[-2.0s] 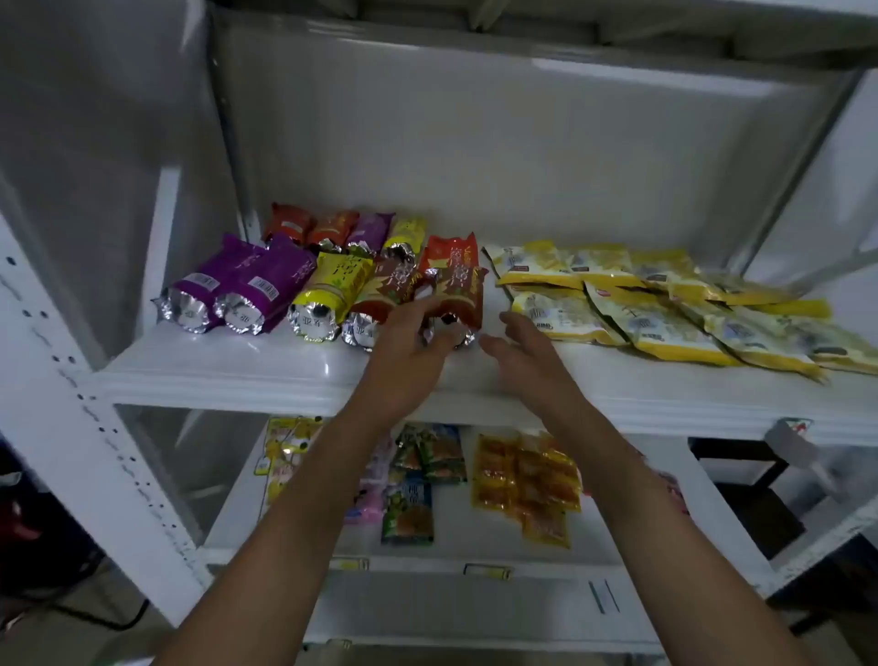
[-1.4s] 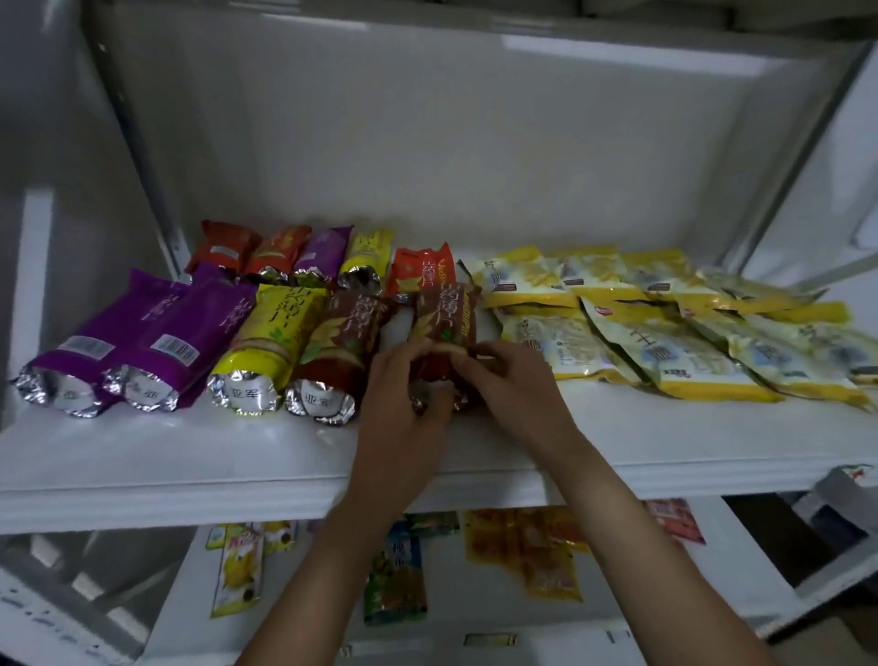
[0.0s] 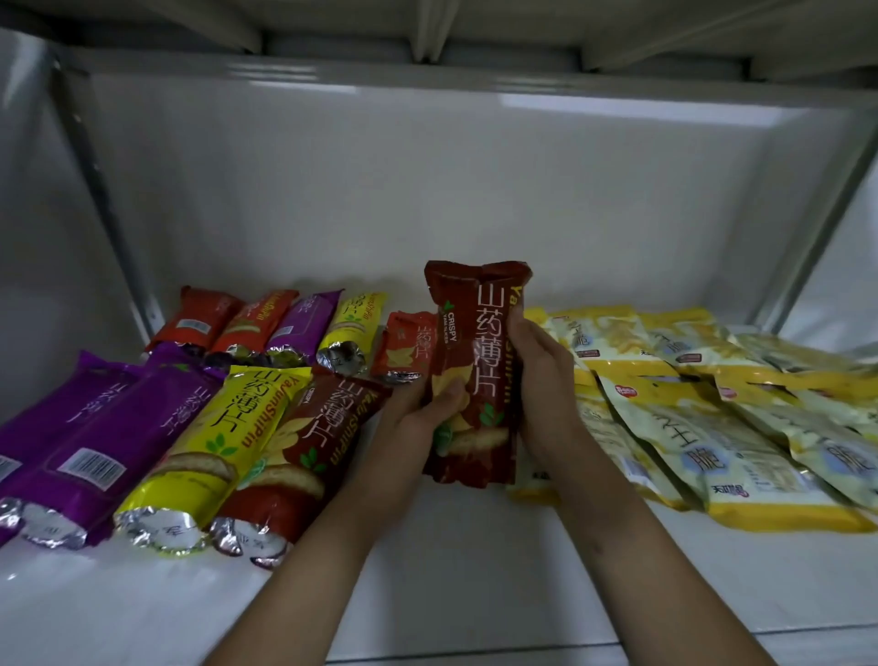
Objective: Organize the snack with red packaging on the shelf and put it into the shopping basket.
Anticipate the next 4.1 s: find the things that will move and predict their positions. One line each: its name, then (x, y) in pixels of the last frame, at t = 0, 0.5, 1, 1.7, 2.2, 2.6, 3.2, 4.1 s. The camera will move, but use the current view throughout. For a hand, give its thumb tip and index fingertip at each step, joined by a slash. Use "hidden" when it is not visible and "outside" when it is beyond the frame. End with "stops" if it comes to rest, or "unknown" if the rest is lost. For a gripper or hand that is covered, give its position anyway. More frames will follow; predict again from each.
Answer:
dark red yam chip packet: (475, 373) (460, 391) (444, 404) (424, 421) (422, 423) (420, 434) (416, 405) (475, 369)
left hand: (463, 387)/(472, 374) (442, 370)/(457, 359) (415, 352)/(437, 349) (377, 340)/(412, 348) (362, 333)/(396, 351) (381, 333)/(396, 346) (388, 339)/(409, 344) (463, 373)/(458, 387)
right hand: (514, 312)/(484, 324) (497, 319)/(467, 330) (475, 328)/(449, 342) (439, 371)/(427, 403) (428, 422)/(411, 422) (432, 465)/(409, 451) (412, 407)/(403, 413) (506, 312)/(480, 324)

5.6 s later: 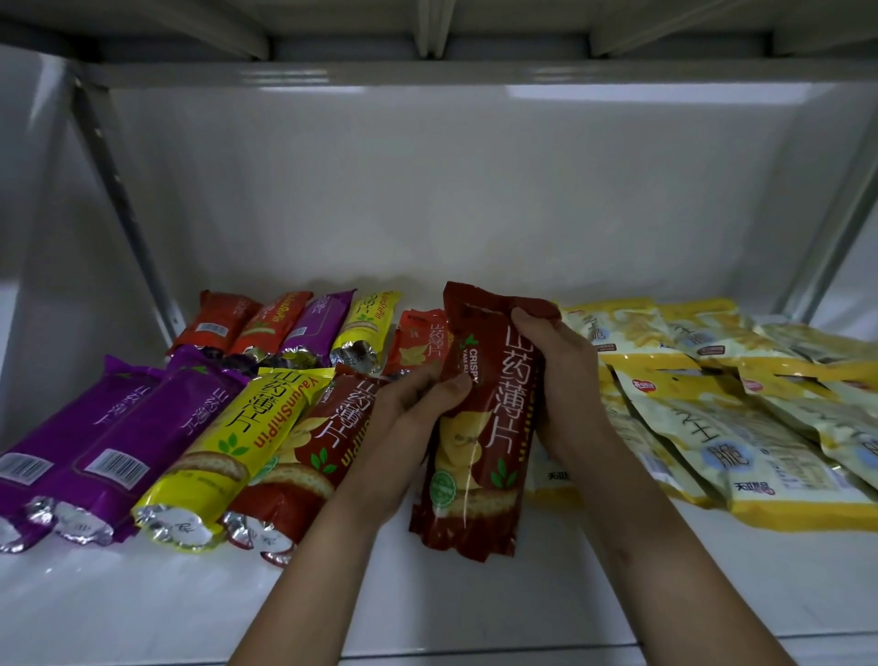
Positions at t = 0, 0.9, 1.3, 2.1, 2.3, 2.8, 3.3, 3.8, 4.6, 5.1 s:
dark red yam chip packet: (484, 419) (448, 446) (442, 470) (458, 409) (471, 388) (474, 365) (463, 396) (439, 431) (425, 469) (447, 470)
left hand: (464, 382)/(481, 376) (416, 354)/(438, 357) (405, 342)/(426, 349) (428, 349)/(457, 355) (461, 369)/(478, 379) (478, 384)/(483, 375) (440, 363)/(459, 373) (405, 345)/(429, 364) (384, 341)/(397, 354) (394, 341)/(366, 323)
right hand: (510, 317)/(499, 322) (482, 321)/(458, 352) (461, 338)/(450, 385) (484, 319)/(487, 364) (510, 306)/(495, 350) (505, 311)/(491, 330) (487, 320)/(470, 334) (465, 334)/(443, 355) (443, 487)/(413, 462) (444, 366)/(445, 389)

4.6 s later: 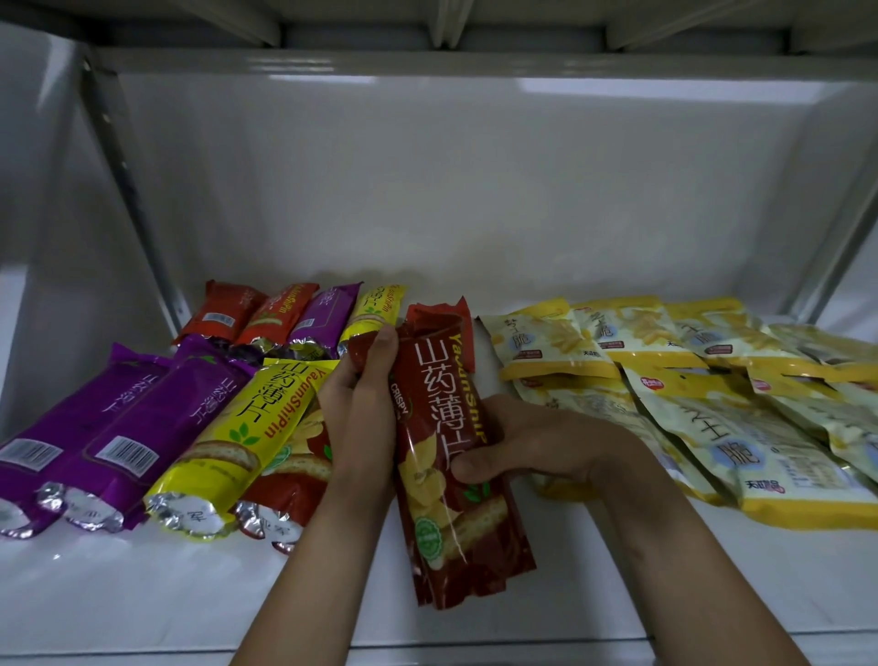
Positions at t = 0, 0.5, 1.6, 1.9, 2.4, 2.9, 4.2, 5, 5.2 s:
dark red yam chip packet: (446, 460) (462, 463) (404, 457) stops
dark red yam chip packet: (296, 460) (296, 460) (305, 436) (289, 386) (379, 318) (406, 332) (367, 325) (351, 368) (338, 392)
left hand: (397, 333)/(409, 347) (407, 333)/(378, 315) (349, 465)/(323, 412) (342, 439)/(295, 376) (383, 316)/(391, 311) (384, 337)/(403, 334) (352, 341)/(379, 338) (331, 318)/(371, 325) (322, 318)/(372, 328)
right hand: (460, 479)/(426, 455) (456, 360)/(455, 383) (385, 387)/(410, 432) (369, 364)/(389, 413) (433, 284)/(405, 310) (464, 281)/(459, 336) (415, 327)/(407, 343) (403, 345)/(422, 386) (392, 361)/(401, 391)

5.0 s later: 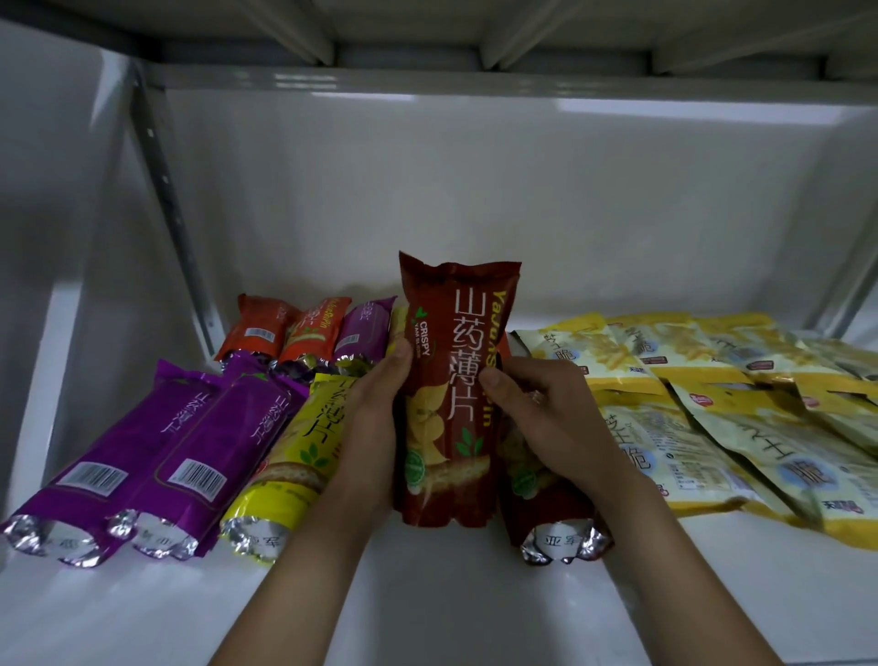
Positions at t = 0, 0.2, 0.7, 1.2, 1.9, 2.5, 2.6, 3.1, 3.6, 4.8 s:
dark red yam chip packet: (454, 391) (444, 416) (452, 438) (460, 450) (491, 437) (508, 419) (498, 409) (514, 382) (498, 355) (444, 334)
left hand: (414, 339)/(439, 343) (403, 338)/(445, 348) (409, 338)/(450, 350) (420, 345)/(455, 357) (479, 383)/(489, 401) (502, 418)/(504, 410) (498, 406)/(494, 404) (475, 380)/(491, 393) (462, 372)/(471, 367) (399, 344)/(429, 340)
right hand: (488, 366)/(495, 406) (476, 382)/(474, 411) (487, 368)/(493, 407) (501, 344)/(509, 388) (529, 328)/(512, 345) (560, 309)/(542, 337) (550, 310)/(521, 332) (572, 308)/(532, 332) (538, 319)/(504, 340) (486, 366)/(464, 365)

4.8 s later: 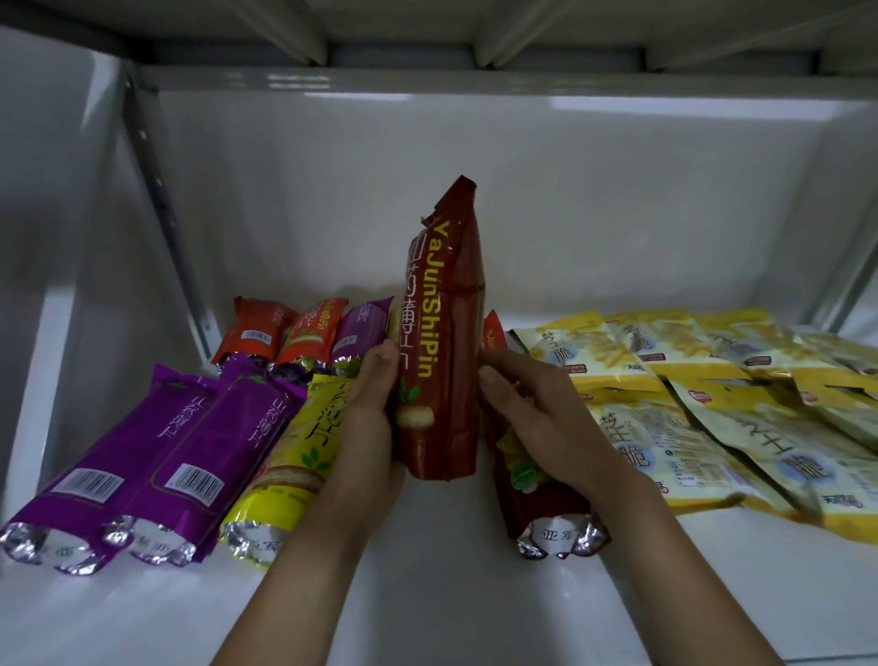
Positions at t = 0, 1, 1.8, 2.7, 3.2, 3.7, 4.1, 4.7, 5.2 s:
dark red yam chip packet: (442, 334) (421, 345) (436, 381) (444, 447) (444, 468) (451, 496) (453, 483) (463, 435) (468, 402)
left hand: (396, 345)/(426, 341) (395, 333)/(419, 332) (407, 345)/(434, 338) (403, 338)/(441, 353) (409, 341)/(447, 354) (408, 317)/(451, 365) (423, 360)/(456, 381) (452, 356)/(477, 391) (448, 357)/(481, 386)
right hand: (484, 366)/(462, 365) (449, 409)/(465, 400) (476, 374)/(454, 374) (477, 359)/(472, 392) (489, 344)/(475, 378) (479, 350)/(480, 401) (477, 353)/(486, 394) (509, 322)/(514, 388) (498, 338)/(483, 369)

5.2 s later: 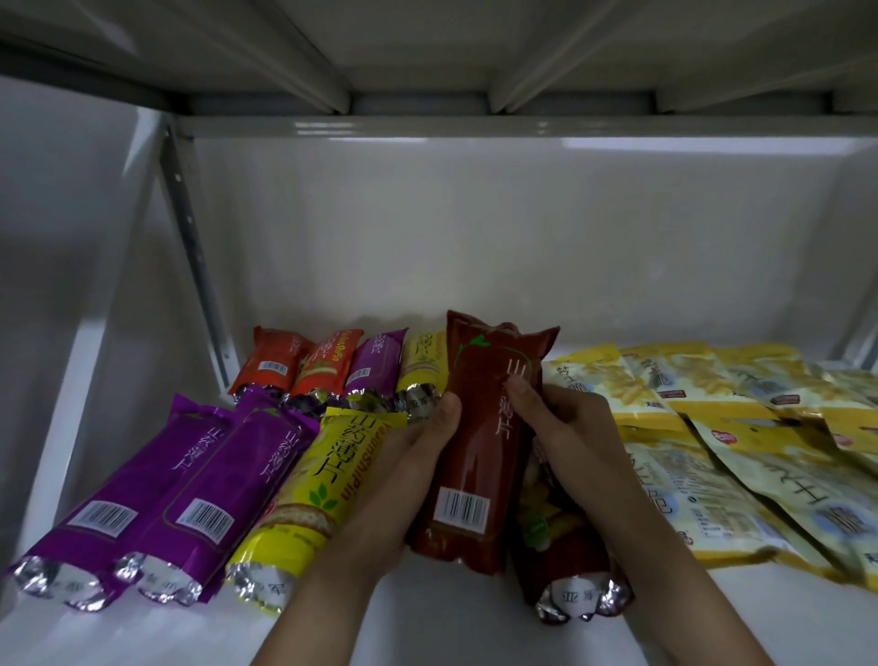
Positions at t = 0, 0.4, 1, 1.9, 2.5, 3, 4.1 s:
dark red yam chip packet: (480, 442) (473, 417) (478, 391) (462, 434) (467, 469) (474, 510) (475, 417)
left hand: (460, 397)/(493, 426) (453, 396)/(482, 412) (443, 387)/(477, 396) (430, 389)/(463, 386) (437, 389)/(473, 402) (438, 387)/(465, 397) (466, 407)/(466, 401)
right hand: (510, 378)/(496, 408) (489, 391)/(488, 426) (496, 405)/(486, 425) (496, 397)/(482, 419) (520, 378)/(503, 392) (503, 379)/(490, 403) (539, 350)/(496, 368)

